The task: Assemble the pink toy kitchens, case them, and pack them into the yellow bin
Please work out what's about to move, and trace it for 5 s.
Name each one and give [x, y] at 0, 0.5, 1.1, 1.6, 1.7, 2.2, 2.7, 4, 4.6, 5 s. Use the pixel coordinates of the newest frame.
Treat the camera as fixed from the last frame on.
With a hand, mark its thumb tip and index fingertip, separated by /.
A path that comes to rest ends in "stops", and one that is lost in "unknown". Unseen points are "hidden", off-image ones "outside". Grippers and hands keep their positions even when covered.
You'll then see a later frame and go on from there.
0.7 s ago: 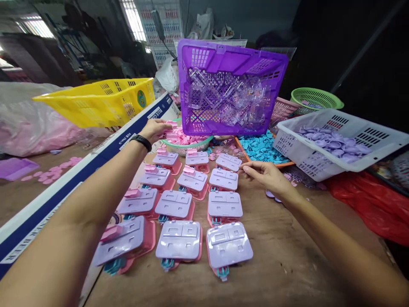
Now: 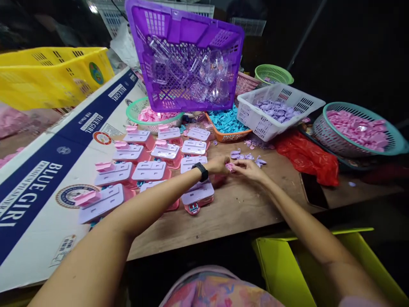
pink toy door panel: [230, 167] [221, 141] [195, 127] stops
pink toy door panel: hidden hidden hidden hidden hidden [222, 173] [205, 148] [190, 141] stops
pink toy door panel: hidden hidden hidden hidden hidden hidden [215, 173] [215, 173] [221, 167] [188, 159]
left hand: [227, 176]/[228, 170] [225, 164]/[221, 153] [186, 133]/[195, 127] [187, 137]/[196, 130] [187, 137]/[195, 129] [191, 171]/[196, 167] [206, 151]/[206, 152] [180, 154]/[189, 145] [177, 161]/[187, 154] [176, 170]/[188, 161]
right hand: [230, 168]/[230, 170] [219, 137]/[222, 142] [196, 124]/[195, 126] [195, 125]/[193, 127] [196, 126]/[195, 125] [224, 177]/[217, 170] [205, 151]/[202, 138] [210, 153]/[207, 152] [219, 171]/[219, 166] [183, 165]/[188, 158]

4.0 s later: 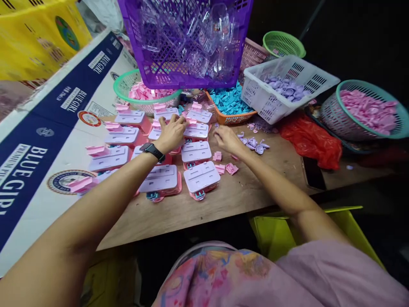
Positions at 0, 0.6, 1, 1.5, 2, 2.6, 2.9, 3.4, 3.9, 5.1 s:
pink toy door panel: [217, 156] [224, 150] [190, 140] stops
pink toy door panel: hidden hidden hidden hidden hidden [221, 169] [221, 169] [221, 167] [170, 152] [137, 146]
left hand: [180, 136]/[189, 126] [177, 144]/[188, 135] [177, 153]/[189, 144] [177, 156]/[193, 148] [178, 155]/[193, 146] [179, 156]/[193, 145] [179, 160]/[193, 149] [181, 158]/[192, 150] [174, 157]/[172, 151] [125, 168]/[141, 151]
right hand: [212, 134]/[208, 134] [222, 154]/[221, 148] [185, 147]/[189, 140] [186, 148]/[191, 142] [189, 148]/[191, 141] [190, 145]/[190, 142] [193, 145]/[190, 142] [221, 174]/[216, 167] [163, 161]/[172, 158] [142, 148]/[147, 147]

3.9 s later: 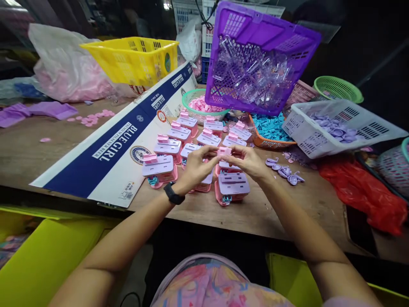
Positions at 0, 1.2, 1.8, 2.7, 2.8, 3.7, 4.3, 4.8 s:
pink toy door panel: [224, 153] [190, 143] stops
pink toy door panel: hidden hidden [209, 154] [195, 162] stops
pink toy door panel: [271, 178] [271, 178] [271, 178] [271, 178] [271, 178] [270, 178] [250, 184] [231, 173]
left hand: [225, 157]/[223, 153] [178, 156]/[191, 147] [208, 159]/[209, 147] [182, 174]/[196, 165] [182, 175]/[196, 163] [190, 175]/[200, 165] [256, 189]/[253, 180] [234, 176]/[225, 156]
right hand: [220, 157]/[220, 158] [193, 145]/[195, 146] [205, 127]/[196, 139] [195, 163]/[195, 163] [195, 163]/[194, 162] [273, 173]/[269, 171] [251, 191]/[251, 178] [235, 172]/[232, 174]

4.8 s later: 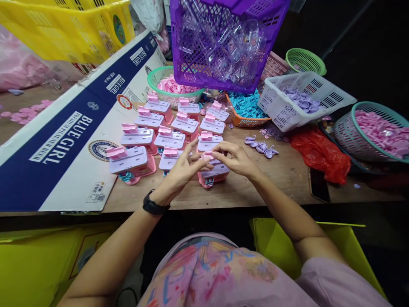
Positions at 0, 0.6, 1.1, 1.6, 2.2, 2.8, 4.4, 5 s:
small blue toy door: hidden hidden hidden hidden hidden [237, 94] [226, 107] [221, 108]
left hand: [210, 158]/[200, 140] [192, 172]/[207, 159] [191, 170]/[208, 158] [194, 145]/[208, 139] [207, 115]/[215, 119] [240, 102]/[236, 100] [214, 110]/[220, 112] [198, 86]/[201, 89]
right hand: [211, 154]/[209, 157] [208, 155]/[207, 158] [238, 112]/[236, 108] [234, 120]/[239, 113] [245, 99]/[243, 99] [233, 96]/[231, 98] unknown

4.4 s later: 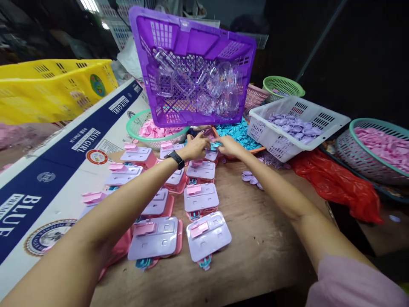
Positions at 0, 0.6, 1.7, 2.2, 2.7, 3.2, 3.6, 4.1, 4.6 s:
small blue toy door: hidden [183, 134] [174, 141] hidden hidden hidden hidden hidden hidden
small blue toy door: hidden hidden hidden [184, 139] [133, 141] [133, 148] [136, 147] hidden hidden
small blue toy door: hidden hidden hidden hidden hidden hidden hidden [150, 143] [117, 160]
left hand: [202, 150]/[210, 151] [178, 134]/[182, 135] [163, 151]/[176, 152] [175, 146]/[177, 142] [136, 140]/[138, 142] [125, 148]/[136, 145] [127, 160]/[144, 155] [135, 153]/[142, 147] [113, 163]/[116, 169]

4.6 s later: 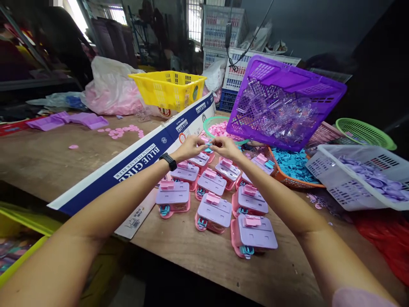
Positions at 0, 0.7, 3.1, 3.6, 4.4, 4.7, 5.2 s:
small blue toy door: [208, 145] [205, 152] [208, 157] hidden hidden hidden hidden
small blue toy door: hidden hidden hidden [225, 163] [200, 162] [194, 156] [190, 163]
left hand: [207, 146]/[204, 151] [193, 160]/[205, 159] [212, 161]/[220, 157] [228, 166]/[220, 164] [202, 157]/[203, 155] [185, 160]/[192, 158] [179, 174]/[192, 174]

